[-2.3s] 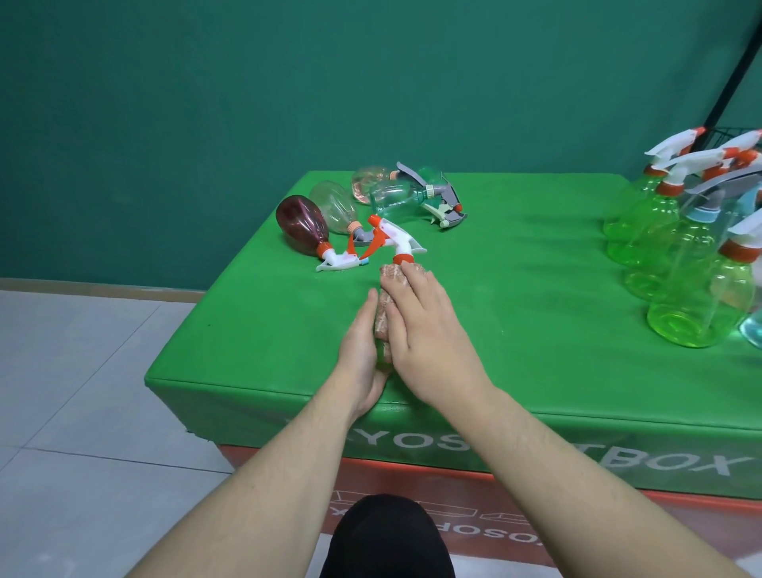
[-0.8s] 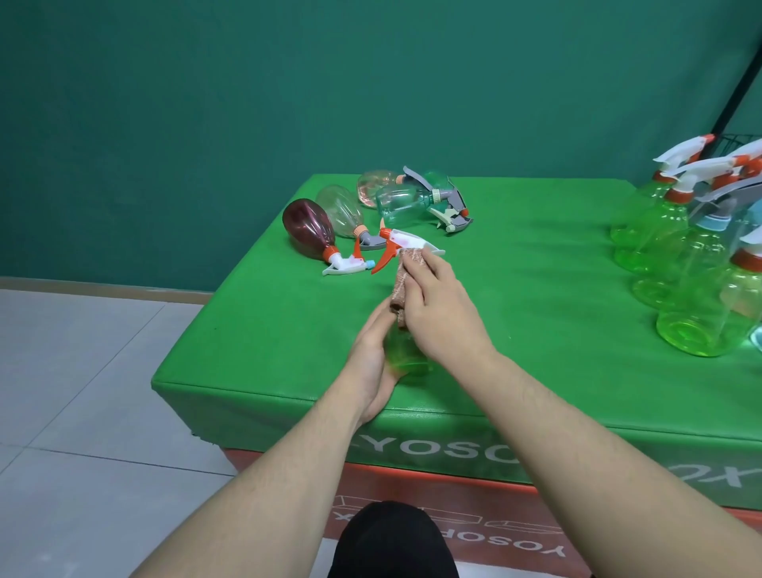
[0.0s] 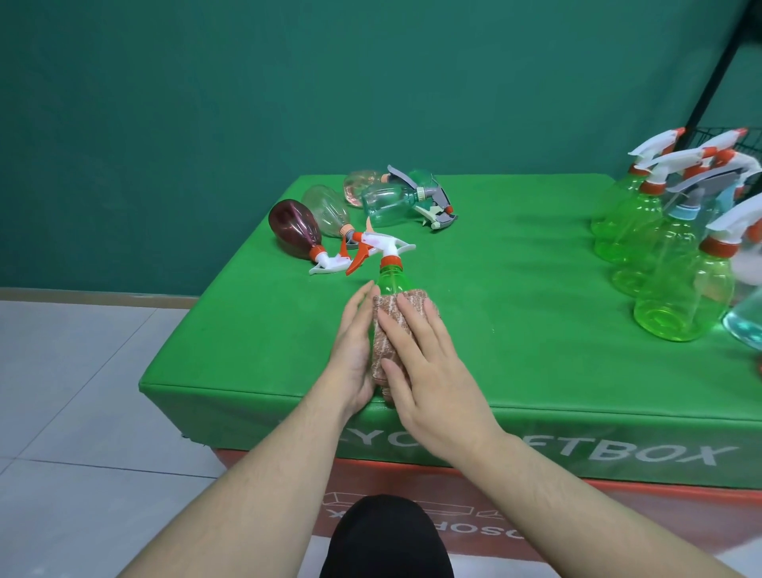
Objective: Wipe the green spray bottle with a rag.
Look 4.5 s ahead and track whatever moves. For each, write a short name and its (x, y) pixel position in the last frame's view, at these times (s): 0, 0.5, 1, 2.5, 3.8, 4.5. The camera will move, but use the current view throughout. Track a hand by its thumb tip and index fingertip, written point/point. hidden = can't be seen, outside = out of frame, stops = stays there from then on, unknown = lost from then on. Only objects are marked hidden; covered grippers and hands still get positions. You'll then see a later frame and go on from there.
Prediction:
brown striped rag: (395, 334) (392, 298) (392, 288) (387, 286) (392, 275) (393, 316)
left hand: (382, 293)/(382, 288) (388, 296)/(407, 292) (383, 295)/(398, 289) (372, 300)/(392, 297) (388, 302)/(407, 293) (370, 288)/(400, 302)
right hand: (388, 359)/(383, 310) (384, 302)/(386, 267) (386, 294)/(388, 263) (385, 288)/(382, 264) (392, 283)/(383, 257) (387, 344)/(377, 300)

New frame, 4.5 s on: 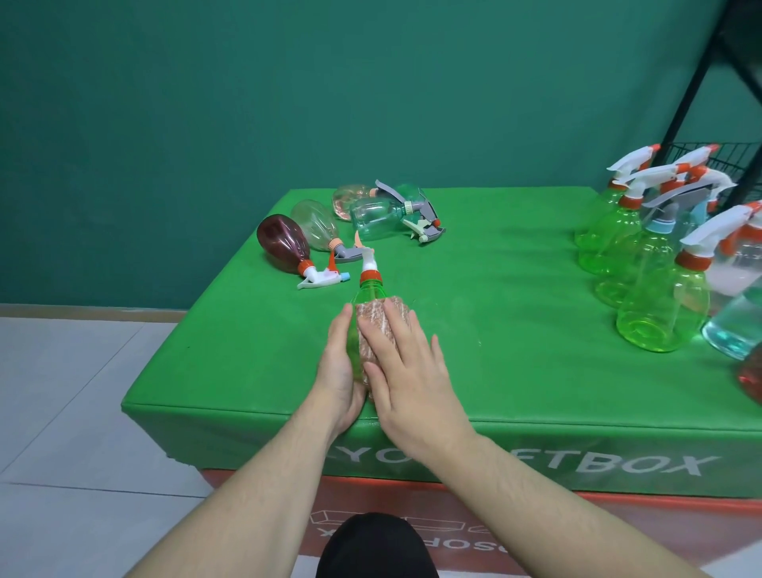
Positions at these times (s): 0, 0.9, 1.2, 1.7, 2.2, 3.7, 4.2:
brown striped rag: (379, 331) (367, 301) (374, 296) (377, 336) (375, 330) (376, 329) (375, 295)
left hand: (356, 303)/(387, 316) (366, 316)/(390, 308) (358, 316)/(385, 314) (365, 312)/(363, 305) (365, 304)/(377, 312) (364, 308)/(386, 313) (374, 314)/(383, 308)
right hand: (372, 360)/(363, 315) (370, 302)/(362, 277) (375, 295)/(367, 270) (374, 354)/(365, 308) (372, 348)/(361, 306) (372, 350)/(364, 305) (376, 291)/(372, 264)

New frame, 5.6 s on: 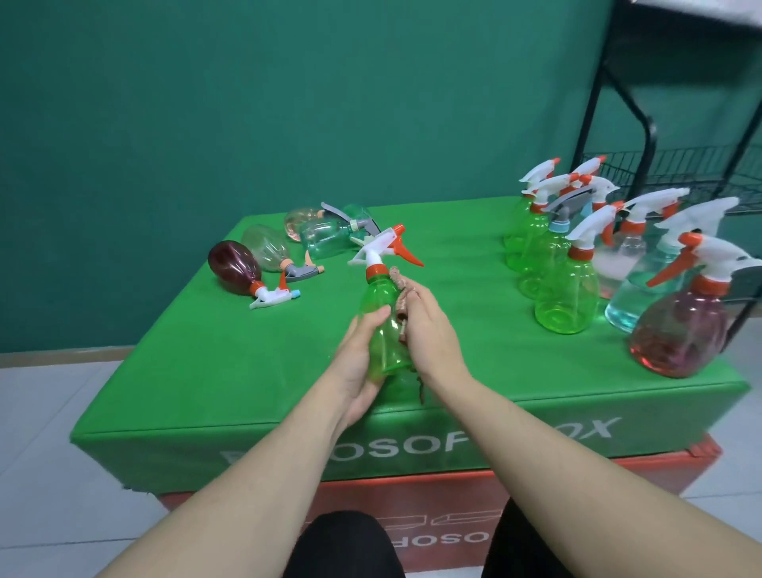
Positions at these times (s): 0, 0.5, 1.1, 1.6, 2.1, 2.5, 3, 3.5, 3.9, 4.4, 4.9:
bright green spray bottle with white and orange trigger: (383, 316) (430, 299) (525, 302) (575, 311) stops
brown striped rag: (405, 316) (452, 367) (581, 390) (651, 421) (593, 408) (479, 364) (419, 287) (407, 264) (412, 273) (424, 313) (425, 334)
clear green spray bottle with grey head: (330, 235) (330, 235) (330, 235) (330, 235) (330, 235) (330, 235) (330, 235) (330, 235) (320, 243) (321, 287) (351, 314)
teal spray bottle with grey head: (358, 220) (358, 220) (358, 220) (358, 220) (358, 220) (358, 220) (358, 220) (358, 220) (361, 221) (374, 258) (372, 267)
left hand: (401, 313)/(403, 314) (463, 296)/(416, 284) (567, 317)/(513, 281) (622, 349)/(569, 293) (567, 340)/(522, 285) (461, 322)/(456, 295) (386, 273)/(378, 243) (382, 254)/(379, 229) (380, 267)/(377, 247) (399, 315)/(398, 288) (369, 330)/(390, 276)
right hand: (412, 294)/(390, 278) (476, 301)/(450, 309) (599, 334)/(578, 343) (649, 362)/(645, 362) (582, 349)/(585, 342) (467, 317)/(476, 311) (408, 255)/(420, 250) (402, 236)/(413, 230) (411, 245)/(419, 238) (420, 279)/(428, 272) (419, 298)/(426, 288)

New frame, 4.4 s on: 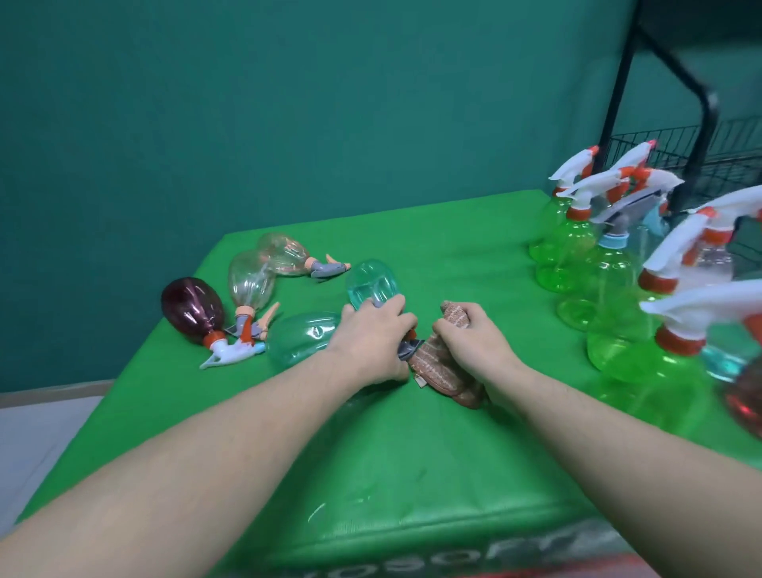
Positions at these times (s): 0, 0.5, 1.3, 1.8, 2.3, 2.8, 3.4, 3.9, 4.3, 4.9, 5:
brown striped rag: (444, 364) (449, 401) (446, 413) (386, 364) (346, 386) (355, 385) (348, 372) (353, 392) (352, 383) (347, 406) (343, 409)
clear green spray bottle with grey head: (310, 337) (349, 379) (328, 422) (319, 447) (309, 448) (306, 444) (307, 439) (305, 425) stops
teal spray bottle with grey head: (375, 290) (373, 306) stops
left hand: (411, 367)/(407, 328) (375, 397)/(397, 323) (320, 473)/(332, 375) (310, 499)/(323, 396) (310, 490)/(313, 391) (308, 485)/(312, 386) (310, 484)/(312, 385) (305, 465)/(299, 378) (307, 469)/(302, 382) (310, 465)/(292, 377) (311, 465)/(289, 379)
right hand: (436, 321)/(444, 307) (438, 354)/(445, 335) (432, 376)/(454, 337) (390, 357)/(387, 351) (339, 422)/(326, 379) (354, 413)/(338, 377) (325, 402)/(317, 367) (350, 431)/(342, 380) (353, 413)/(351, 363) (353, 444)/(348, 387) (351, 441)/(344, 386)

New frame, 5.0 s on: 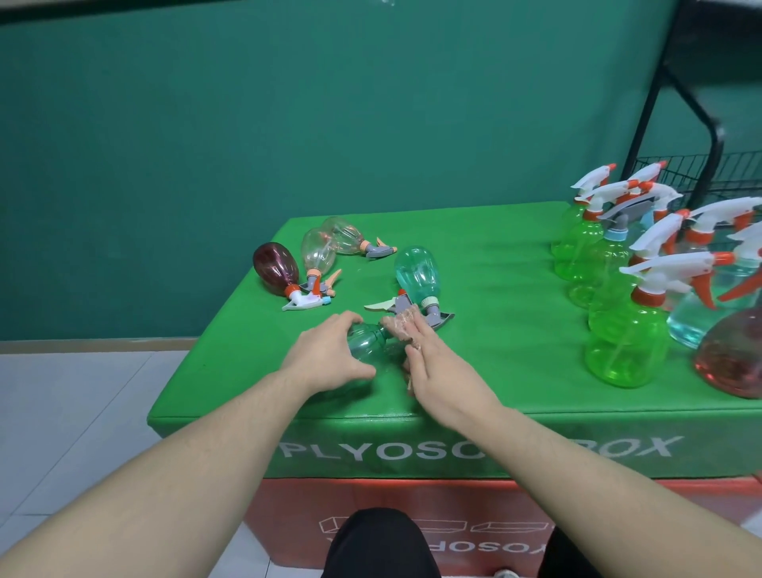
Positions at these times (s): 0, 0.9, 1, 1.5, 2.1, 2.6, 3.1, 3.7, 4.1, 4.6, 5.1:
brown striped rag: (402, 327) (396, 303) (394, 308) (416, 345) (410, 335) (416, 327) (420, 344) (417, 342) (417, 338) (421, 322) (427, 340)
clear green spray bottle with grey head: (368, 341) (361, 341) (358, 339) (361, 336) (376, 341) (377, 333) (382, 326) (383, 329) (382, 320) (399, 328) (405, 329)
left hand: (375, 366)/(361, 311) (370, 367)/(353, 319) (370, 363)/(353, 319) (370, 365)/(351, 312) (377, 372)/(372, 313) (378, 363)/(371, 307) (386, 357)/(373, 303) (388, 356)/(376, 305) (394, 336)/(359, 294) (411, 353)/(386, 305) (418, 355)/(395, 304)
right hand: (408, 345)/(402, 314) (401, 299)/(384, 297) (399, 306)/(387, 289) (434, 311)/(418, 320) (432, 303)/(397, 309) (440, 301)/(405, 300) (437, 312)/(404, 327) (440, 313)/(423, 318) (436, 312)/(410, 320) (427, 302)/(399, 317) (435, 306)/(413, 323)

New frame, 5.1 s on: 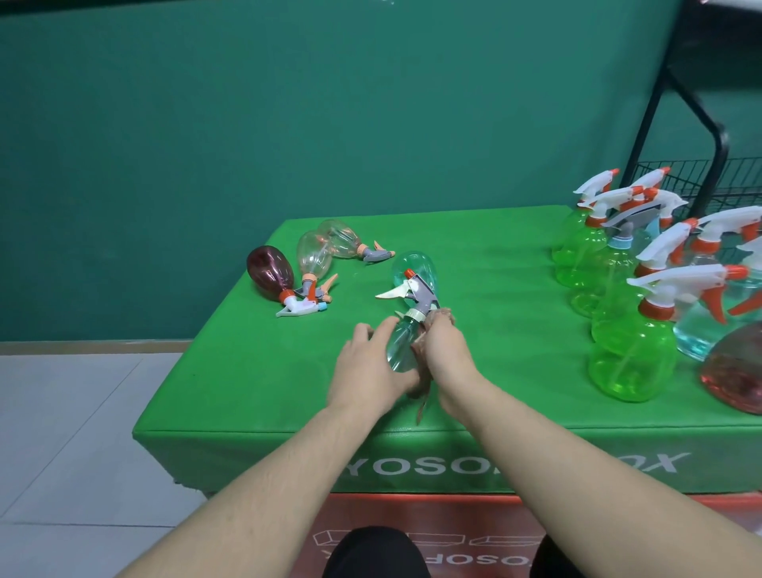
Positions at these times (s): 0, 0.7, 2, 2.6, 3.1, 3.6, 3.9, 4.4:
brown striped rag: (426, 352) (422, 379) (406, 307) (402, 310) (404, 315) (401, 350) (404, 369) (394, 340)
left hand: (417, 367)/(393, 312) (417, 344)/(385, 307) (393, 324)/(414, 335) (387, 320)/(412, 327) (390, 334)/(412, 336) (386, 323)/(405, 331) (383, 328)/(400, 339) (386, 328)/(413, 329)
right hand: (434, 315)/(411, 333) (436, 337)/(414, 344) (402, 319)/(402, 303) (397, 318)/(407, 282) (395, 327)/(400, 289) (407, 382)/(387, 345) (412, 407)/(388, 370) (393, 335)/(389, 301)

